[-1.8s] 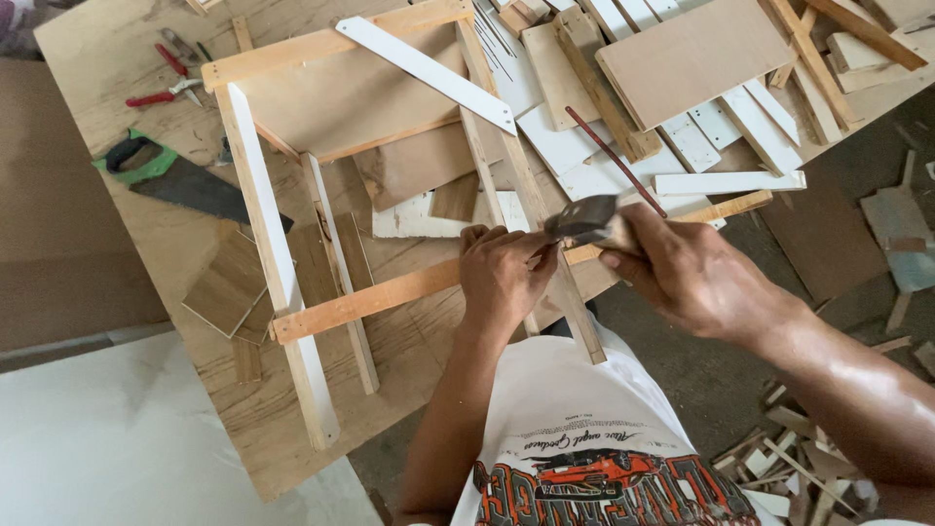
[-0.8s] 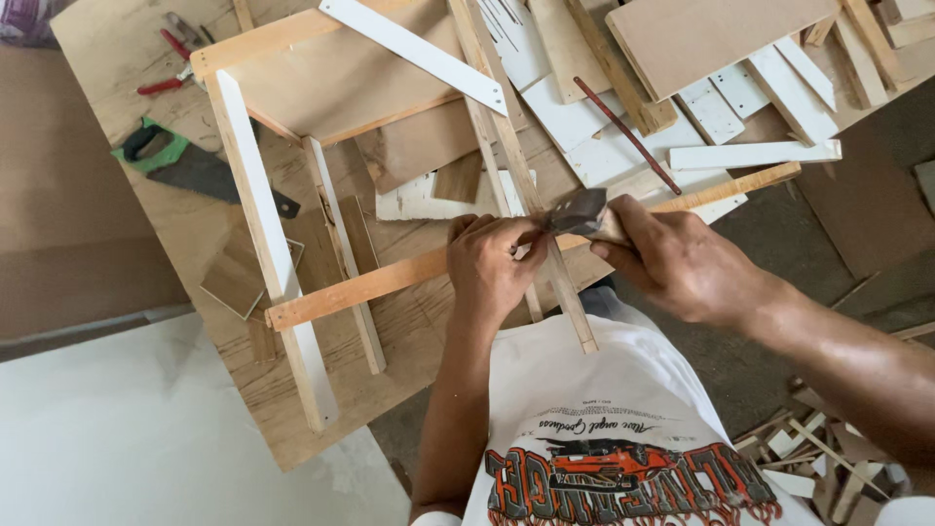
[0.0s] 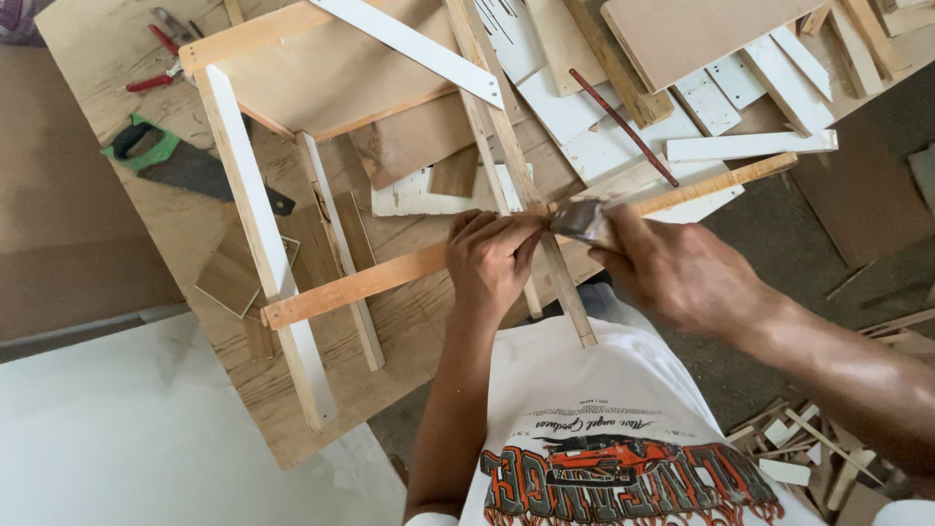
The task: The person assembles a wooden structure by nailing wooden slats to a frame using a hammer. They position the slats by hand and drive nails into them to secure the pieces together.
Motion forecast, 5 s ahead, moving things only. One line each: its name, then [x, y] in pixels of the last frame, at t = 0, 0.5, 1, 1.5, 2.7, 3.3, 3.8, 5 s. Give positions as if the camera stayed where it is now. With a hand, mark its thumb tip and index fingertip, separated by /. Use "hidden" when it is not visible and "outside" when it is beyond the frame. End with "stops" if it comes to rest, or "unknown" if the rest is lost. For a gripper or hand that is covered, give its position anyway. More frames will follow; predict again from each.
claw hammer with wooden handle: [587, 224] [583, 235] [613, 224] [559, 206] [593, 205] [590, 211] [565, 214] [594, 213]
right hand: [616, 250]/[628, 242] [613, 268]/[628, 246] [618, 256]/[630, 244] [554, 228]/[573, 189] [557, 222]/[577, 201] [554, 226]/[577, 211] [555, 222]/[574, 206] [622, 238]/[635, 212]

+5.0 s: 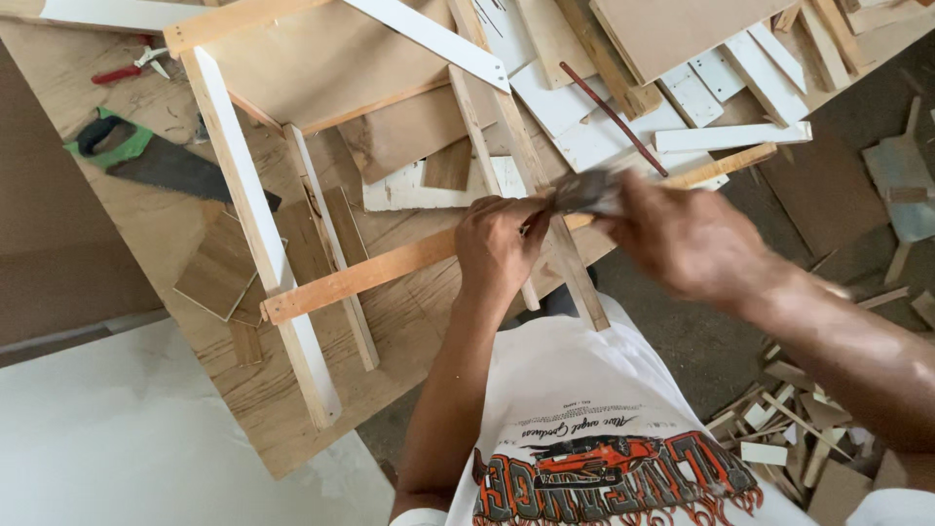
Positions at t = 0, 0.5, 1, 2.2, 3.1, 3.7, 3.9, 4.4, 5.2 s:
claw hammer with wooden handle: [590, 196] [644, 157] [613, 179] [604, 193] [595, 191] [616, 151] [583, 186] [590, 143] [585, 205]
left hand: [550, 211]/[545, 207] [536, 216]/[549, 193] [553, 206]/[550, 203] [505, 180]/[510, 173] [514, 178]/[508, 206] [518, 176]/[509, 203] [520, 178]/[511, 205] [520, 184]/[509, 210] [524, 192]/[515, 206]
right hand: [619, 219]/[630, 193] [650, 191]/[640, 172] [632, 200]/[633, 179] [614, 221]/[636, 226] [621, 228]/[631, 187] [638, 193]/[658, 179] [605, 205]/[624, 191] [589, 190]/[613, 175] [575, 220]/[582, 192]

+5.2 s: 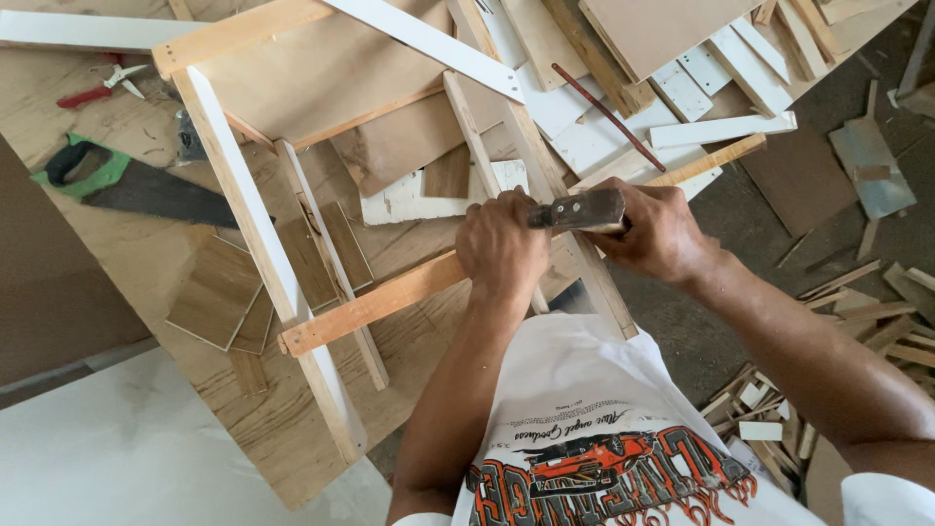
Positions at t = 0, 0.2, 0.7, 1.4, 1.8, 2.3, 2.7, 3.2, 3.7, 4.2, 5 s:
claw hammer with wooden handle: [587, 213] [607, 193] [594, 175] [593, 161] [645, 118] [631, 165] [621, 185] [617, 199] [608, 208] [607, 208] [643, 186]
wooden frame with white legs and slats: [383, 184] [385, 185] [385, 152] [384, 146] [392, 151] [390, 168] [386, 165] [379, 151] [376, 154] [378, 154] [383, 152]
left hand: [526, 204]/[517, 219] [531, 187]/[520, 221] [558, 194]/[530, 220] [564, 172]/[533, 206] [562, 185]/[519, 212] [559, 212]/[565, 202] [560, 230]/[574, 206] [565, 217]/[555, 199] [566, 224]/[570, 217] [563, 222]/[561, 217] [559, 217]/[547, 212]
right hand: [579, 228]/[584, 200] [599, 225]/[609, 191] [607, 209]/[630, 199] [613, 178]/[647, 189] [635, 169]/[656, 168] [640, 186]/[648, 211] [623, 212]/[637, 227] [629, 224]/[640, 222] [629, 232]/[645, 229] [630, 227]/[646, 224] [633, 225]/[653, 206]

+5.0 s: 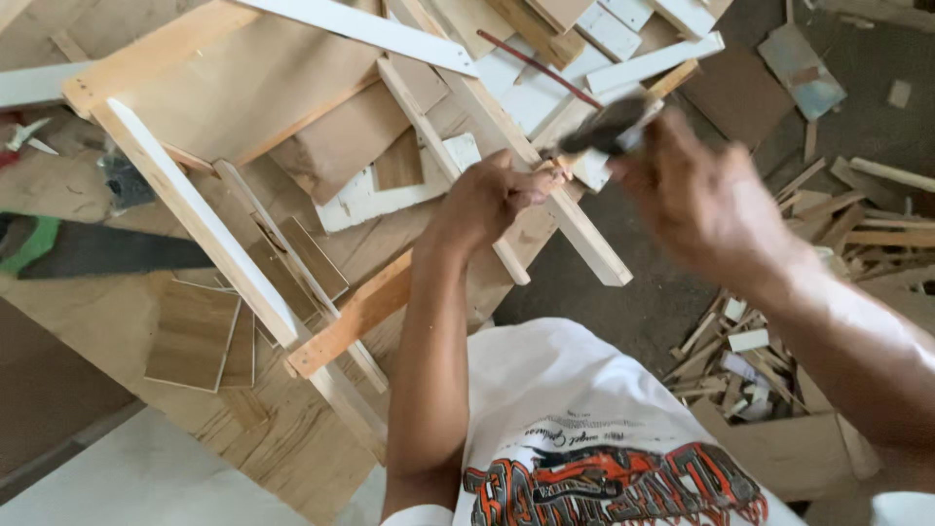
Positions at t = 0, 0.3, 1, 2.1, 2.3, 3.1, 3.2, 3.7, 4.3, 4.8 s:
claw hammer with wooden handle: [614, 127] [618, 126] [583, 181] [662, 53] [629, 82] [555, 152] [598, 108] [698, 164] [623, 213] [602, 121]
wooden frame with white legs and slats: [351, 168] [339, 170] [345, 183] [330, 206] [333, 203] [338, 204] [334, 204] [344, 203] [393, 173] [421, 158]
short wooden side slat: hidden hidden hidden [546, 196] [546, 196] [546, 196] [546, 196] [546, 196] [546, 196] [552, 178]
left hand: [535, 187]/[523, 186] [531, 190]/[524, 173] [533, 192]/[506, 204] [521, 216]/[493, 230] [526, 218]/[493, 228] [520, 211]/[492, 228] [519, 215]/[493, 230] [527, 222]/[494, 235] [560, 229]/[537, 240] [594, 209]/[569, 206]
right hand: [614, 165]/[627, 144] [622, 167]/[637, 154] [607, 172]/[621, 174] [630, 100]/[623, 98] [621, 113]/[613, 94] [579, 160]/[593, 137] [598, 148]/[608, 130] [676, 184]/[683, 186] [616, 254]/[615, 226] [584, 171]/[579, 133]

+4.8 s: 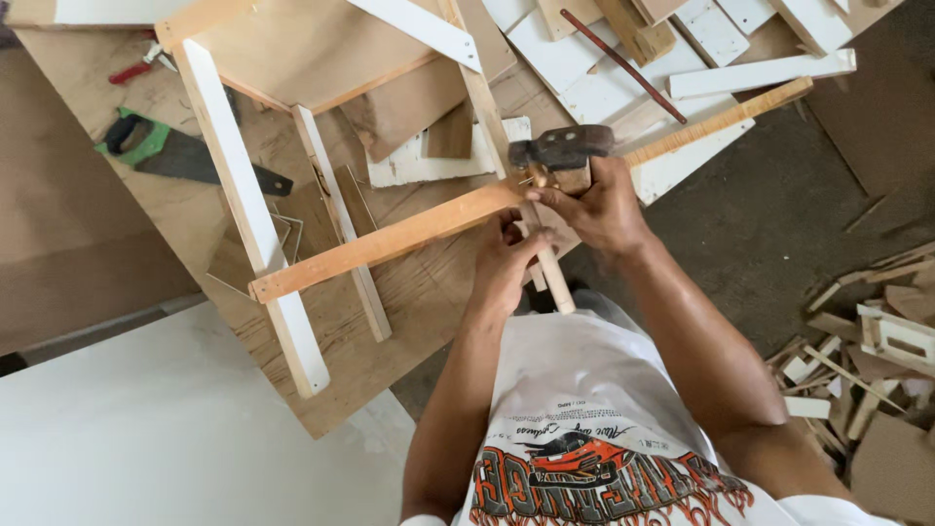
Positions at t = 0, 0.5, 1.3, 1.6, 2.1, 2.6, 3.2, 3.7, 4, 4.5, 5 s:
claw hammer with wooden handle: [565, 153] [612, 150] [608, 144] [542, 169] [625, 133] [600, 104] [590, 168] [582, 179] [569, 148] [572, 154] [577, 156]
wooden frame with white legs and slats: [373, 146] [405, 126] [376, 127] [369, 127] [356, 145] [353, 134] [374, 132] [399, 106] stops
short wooden side slat: [538, 178] [563, 182] [547, 171] [547, 171] [547, 171] [547, 171] [554, 212] [548, 209] [536, 184] stops
left hand: [545, 233]/[530, 218] [560, 219]/[546, 207] [515, 231]/[527, 209] [507, 213]/[553, 245] [510, 223]/[559, 255] [513, 224]/[560, 250] [526, 234]/[538, 233] [518, 213]/[526, 210] [523, 210]/[532, 212] [523, 210]/[532, 213] [529, 207]/[544, 214]
right hand: [527, 201]/[539, 159] [572, 193]/[584, 159] [587, 175]/[592, 167] [563, 191]/[576, 174] [605, 174]/[590, 154] [551, 198]/[556, 159] [569, 238]/[568, 173] [556, 217]/[562, 184] [545, 191]/[546, 169] [546, 192]/[547, 180] [545, 192]/[549, 183]

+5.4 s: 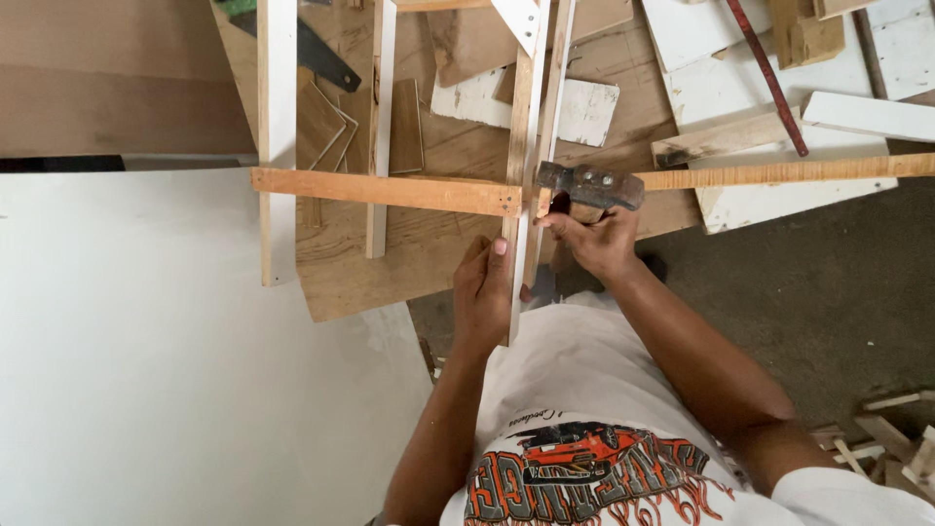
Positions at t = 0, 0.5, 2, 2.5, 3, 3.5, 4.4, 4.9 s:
claw hammer with wooden handle: [590, 190] [599, 197] [593, 201] [598, 198] [600, 197] [594, 184] [621, 199] [617, 196]
wooden frame with white legs and slats: [403, 80] [410, 74] [410, 81] [407, 72] [407, 78] [412, 79] [419, 65] [424, 66]
short wooden side slat: [542, 203] [546, 204] [547, 210] [546, 207] [547, 206] [548, 197] [552, 185] [552, 185]
left hand: [499, 239]/[524, 268] [501, 243]/[526, 268] [505, 244]/[530, 267] [504, 239]/[523, 265] [507, 244]/[528, 267] [528, 241]/[532, 246] [520, 215]/[541, 214] [523, 214]/[546, 211]
right hand: [540, 216]/[552, 206] [546, 218]/[561, 201] [543, 224]/[558, 202] [546, 217]/[556, 211] [546, 216]/[556, 209] [545, 212]/[554, 201] [619, 216]/[603, 209] [613, 218]/[609, 207]

